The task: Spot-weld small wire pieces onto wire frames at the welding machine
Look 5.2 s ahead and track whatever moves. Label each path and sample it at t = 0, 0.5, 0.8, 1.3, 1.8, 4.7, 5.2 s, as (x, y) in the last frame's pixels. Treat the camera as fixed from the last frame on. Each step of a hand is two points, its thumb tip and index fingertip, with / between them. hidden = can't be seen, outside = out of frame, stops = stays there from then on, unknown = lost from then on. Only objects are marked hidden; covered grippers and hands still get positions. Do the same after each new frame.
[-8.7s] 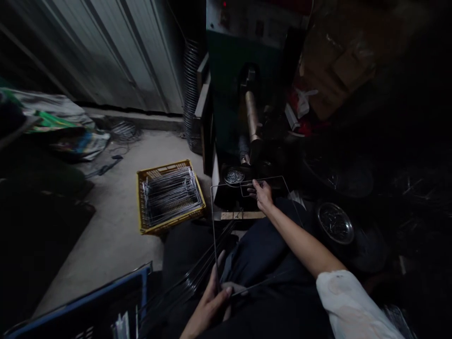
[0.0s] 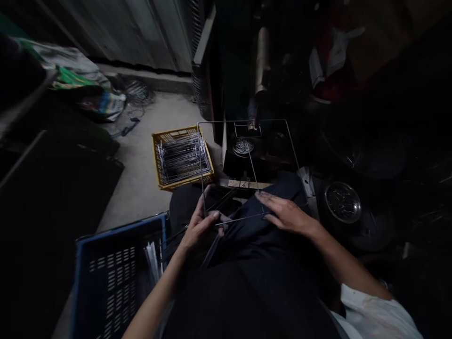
rectangular wire frame: (249, 169) (255, 171) (255, 168) (257, 164) (254, 120) (258, 175) (242, 158)
small U-shaped wire piece: (247, 129) (252, 126) (254, 124) (253, 119) (246, 82) hidden hidden
straight wire rod: (254, 174) (258, 167) (259, 163) (261, 164) (254, 128) hidden hidden
left hand: (220, 213)/(208, 188) (222, 207)/(211, 188) (223, 204)/(213, 185) (225, 198)/(212, 180) (221, 151)/(210, 135) (236, 177)/(233, 177) (220, 166)/(220, 172)
right hand: (265, 215)/(254, 196) (270, 213)/(258, 194) (271, 210)/(259, 191) (273, 203)/(262, 184) (264, 159)/(262, 143) (353, 200)/(352, 197) (265, 149)/(266, 154)

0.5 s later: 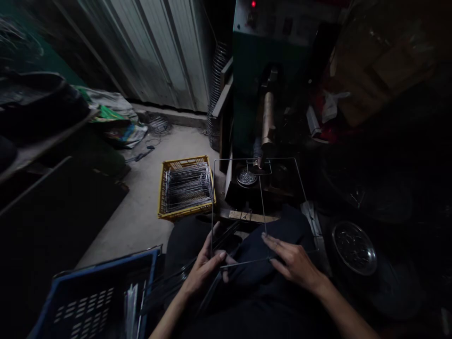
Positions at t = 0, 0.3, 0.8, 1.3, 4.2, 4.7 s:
rectangular wire frame: (260, 209) (260, 207) (262, 202) (260, 161) (262, 213) (247, 194)
small U-shaped wire piece: (258, 167) (260, 164) (260, 161) (255, 131) hidden hidden
straight wire rod: (263, 205) (265, 202) (266, 202) (261, 168) hidden hidden
left hand: (225, 251)/(215, 225) (226, 247)/(217, 222) (228, 240)/(216, 217) (228, 190)/(219, 172) (240, 216)/(238, 215) (226, 203)/(225, 209)
right hand: (275, 259)/(263, 237) (277, 255)/(264, 233) (278, 247)/(267, 225) (269, 197)/(267, 181) (366, 244)/(365, 240) (270, 186)/(271, 190)

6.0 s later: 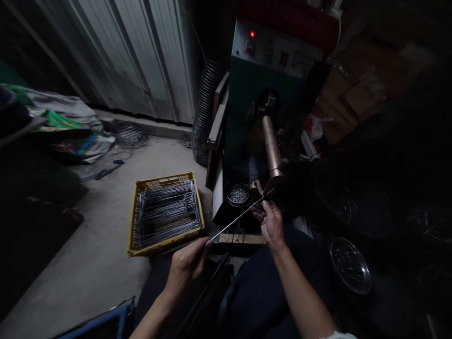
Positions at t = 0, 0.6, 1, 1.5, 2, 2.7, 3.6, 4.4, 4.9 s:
rectangular wire frame: (240, 216) (240, 212) (248, 212) (255, 213) (261, 214) (270, 196) (267, 192) (264, 194) (270, 191)
left hand: (210, 243)/(213, 240) (210, 237)/(214, 237) (218, 229)/(218, 230) unknown
right hand: (263, 201)/(263, 200) (264, 198)/(264, 200) (272, 195)/(268, 198) (353, 252)/(356, 260) (356, 248)/(357, 246) (266, 203)/(265, 205) (267, 201)/(265, 202) (266, 198)/(265, 202) (273, 192)/(268, 197)

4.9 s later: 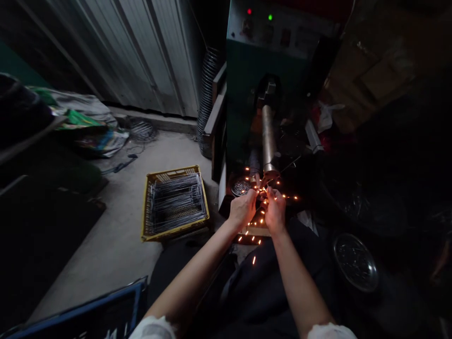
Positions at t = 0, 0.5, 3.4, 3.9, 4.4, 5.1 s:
rectangular wire frame: (268, 186) (170, 216) hidden hidden hidden hidden
small U-shaped wire piece: hidden hidden (386, 212) (343, 218) (301, 231) hidden
left hand: (254, 197)/(253, 199) (173, 235)/(177, 235) unknown
right hand: (271, 187)/(266, 193) (242, 263)/(246, 267) (378, 205)/(382, 208) (342, 219)/(343, 216) (308, 232)/(309, 228) (325, 253)/(325, 251)

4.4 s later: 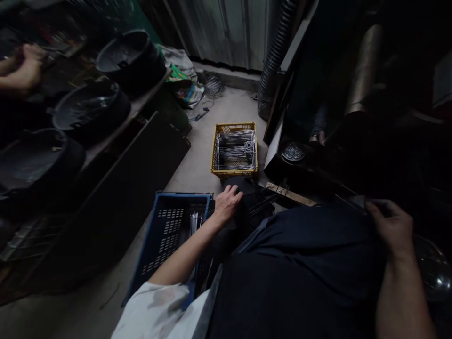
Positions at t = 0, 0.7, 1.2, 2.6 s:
rectangular wire frame: hidden (230, 155) (237, 164) (299, 209)
small U-shaped wire piece: (357, 202) hidden hidden (384, 240)
left hand: (240, 198)/(243, 200) (228, 166)/(226, 172) (176, 198)/(185, 187) (266, 238)/(259, 211)
right hand: (367, 204)/(370, 202) (384, 228)/(384, 227) unknown

